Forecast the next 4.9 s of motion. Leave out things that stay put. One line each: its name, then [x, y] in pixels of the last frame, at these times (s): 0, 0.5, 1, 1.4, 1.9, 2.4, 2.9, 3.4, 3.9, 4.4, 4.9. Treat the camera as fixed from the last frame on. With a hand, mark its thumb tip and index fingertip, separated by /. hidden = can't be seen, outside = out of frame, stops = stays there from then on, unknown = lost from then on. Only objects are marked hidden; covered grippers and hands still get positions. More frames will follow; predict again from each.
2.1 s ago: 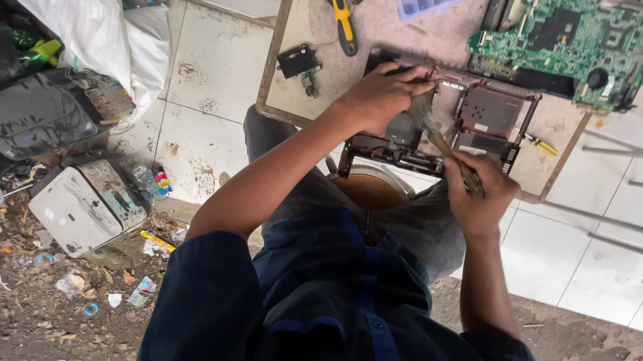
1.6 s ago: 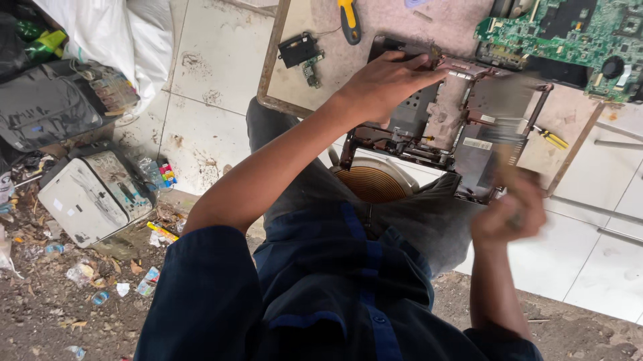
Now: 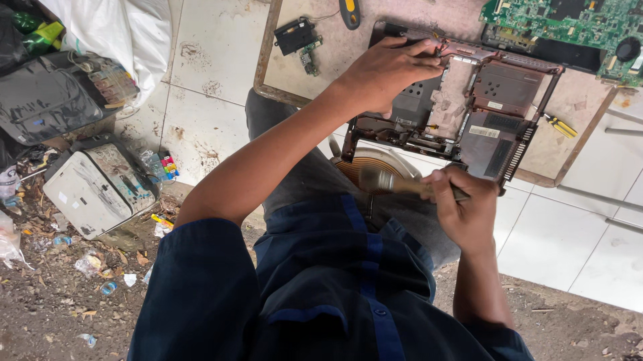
wooden-handled paintbrush: [410, 187] [420, 165] [394, 170] [412, 168] [402, 180] [416, 179] [395, 180] [400, 169] [429, 161] [418, 150] [476, 127]
left hand: [383, 113]/[441, 69] [384, 116]/[437, 74] [383, 118]/[435, 78] [385, 108]/[430, 83] [385, 111]/[429, 82] [387, 111]/[431, 83] [388, 110]/[430, 83] [386, 113]/[430, 84] [388, 117]/[427, 88] [387, 118]/[433, 84] [390, 123]/[423, 59]
right hand: [436, 171]/[423, 182] [440, 159]/[429, 169] [415, 173]/[406, 174] [440, 171]/[428, 173] [417, 180]/[409, 182] [435, 185]/[427, 188] [400, 181]/[402, 186] [419, 175]/[413, 174] [452, 164]/[446, 168] [434, 157]/[434, 152] [494, 141]/[492, 135]

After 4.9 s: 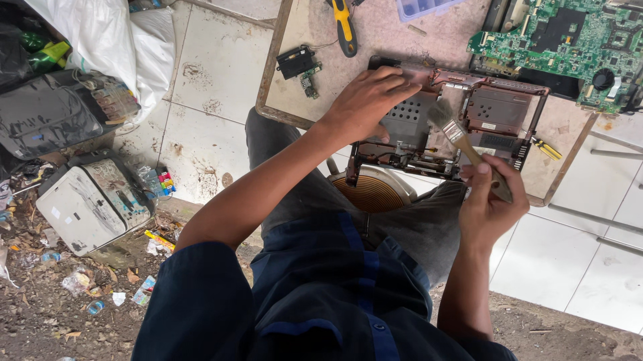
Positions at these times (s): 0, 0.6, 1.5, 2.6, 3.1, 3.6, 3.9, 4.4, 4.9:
wooden-handled paintbrush: [468, 149] [437, 147] [466, 135] [514, 151] [510, 147] [513, 148] [506, 158] [497, 155] [495, 140]
left hand: [387, 144]/[417, 85] [384, 138]/[406, 101] [385, 142]/[423, 74] [377, 142]/[418, 78] [377, 143]/[417, 80] [375, 142]/[411, 87] [423, 133]/[420, 89] [441, 142]/[434, 102] [437, 142]/[441, 108]
right hand: [485, 163]/[484, 157] [452, 154]/[451, 144] [477, 143]/[477, 136] [532, 154]/[519, 153] [537, 142]/[516, 150] [545, 133]/[522, 148] [535, 150]/[513, 161] [518, 154]/[508, 155] [506, 152]/[504, 140]

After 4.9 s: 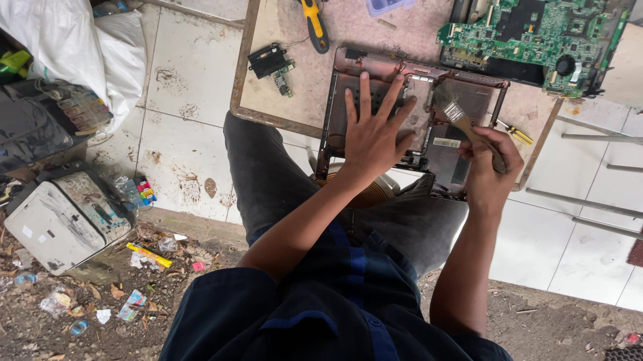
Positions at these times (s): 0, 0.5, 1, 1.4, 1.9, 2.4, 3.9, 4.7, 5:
wooden-handled paintbrush: [467, 128] [455, 124] [455, 125] [507, 128] [500, 125] [451, 128] [494, 121] [501, 91] [525, 82]
black laptop bottom case: [414, 120] [414, 120] [414, 120] [414, 118] [413, 118] [413, 119] [410, 116] [406, 111] [403, 113]
right hand: [479, 139]/[476, 128] [449, 133]/[465, 140] [452, 133]/[454, 127] [519, 130]/[507, 131] [506, 129]/[503, 125] [456, 135]/[452, 134] [513, 92]/[498, 123] [500, 59]/[494, 87] [544, 44]/[523, 76]

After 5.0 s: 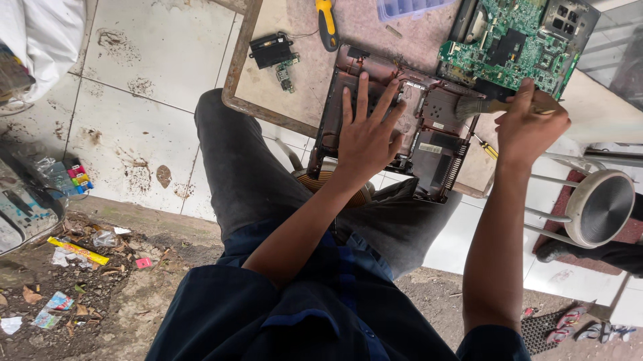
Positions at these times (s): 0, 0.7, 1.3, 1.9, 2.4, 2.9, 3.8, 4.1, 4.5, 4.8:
wooden-handled paintbrush: [508, 106] [510, 114] [466, 123] [491, 117] [481, 106] [476, 128] [516, 195] [511, 171] [503, 157] [507, 153]
black laptop bottom case: [400, 121] [402, 120] [402, 123] [403, 121] [401, 125] [402, 126] [408, 161] [417, 141] [472, 105] [445, 84]
left hand: [402, 135]/[404, 106] [406, 133]/[406, 105] [403, 136]/[405, 106] [404, 134]/[406, 105] [405, 135]/[407, 106] [404, 136]/[406, 107] [390, 184]/[413, 179] [401, 150]/[442, 147] [438, 92]/[460, 95] [445, 69]/[451, 66]
right hand: [530, 75]/[507, 100] [532, 88]/[513, 115] [489, 103]/[464, 122] [517, 102]/[489, 115] [489, 96]/[475, 109] [486, 114]/[474, 129] [497, 201]/[496, 206] [469, 177]/[502, 175] [480, 163]/[484, 162] [476, 158]/[484, 158]

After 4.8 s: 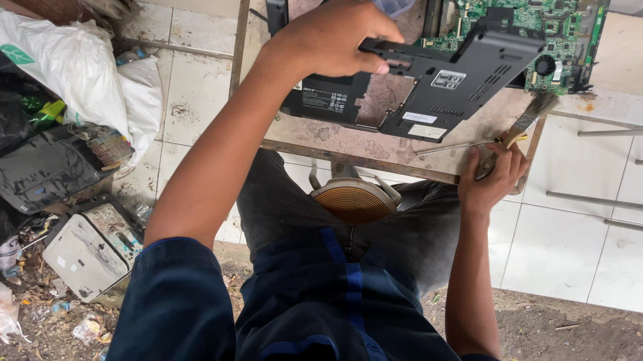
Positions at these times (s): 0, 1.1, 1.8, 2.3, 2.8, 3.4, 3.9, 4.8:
black laptop bottom case: [392, 80] [383, 112] [385, 112] [385, 112] [410, 112] [402, 110] stops
left hand: [386, 66]/[393, 62] [391, 80]/[387, 82] [397, 79]/[384, 82] [395, 81]/[374, 87] [423, 79]/[408, 83] [414, 77]/[407, 74] [413, 78]/[413, 70] [419, 153]/[426, 141]
right hand: [478, 148]/[487, 146] [479, 148]/[487, 145] [479, 146]/[486, 145] [478, 146]/[486, 145] [469, 154]/[486, 145] [490, 154]/[488, 145] [490, 156]/[489, 144] [485, 150]/[487, 144]

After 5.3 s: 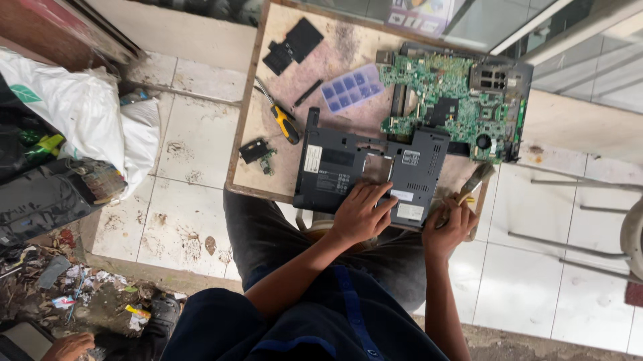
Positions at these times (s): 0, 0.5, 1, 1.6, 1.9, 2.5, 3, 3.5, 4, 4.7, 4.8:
left hand: [389, 208]/[397, 199] [392, 219]/[400, 205] [387, 222]/[395, 208] [382, 219]/[394, 208] [382, 222]/[392, 211] [377, 222]/[389, 209] [369, 225]/[383, 211] [366, 223]/[380, 211] [369, 223]/[382, 208] [373, 220]/[384, 204] [374, 219]/[384, 203]

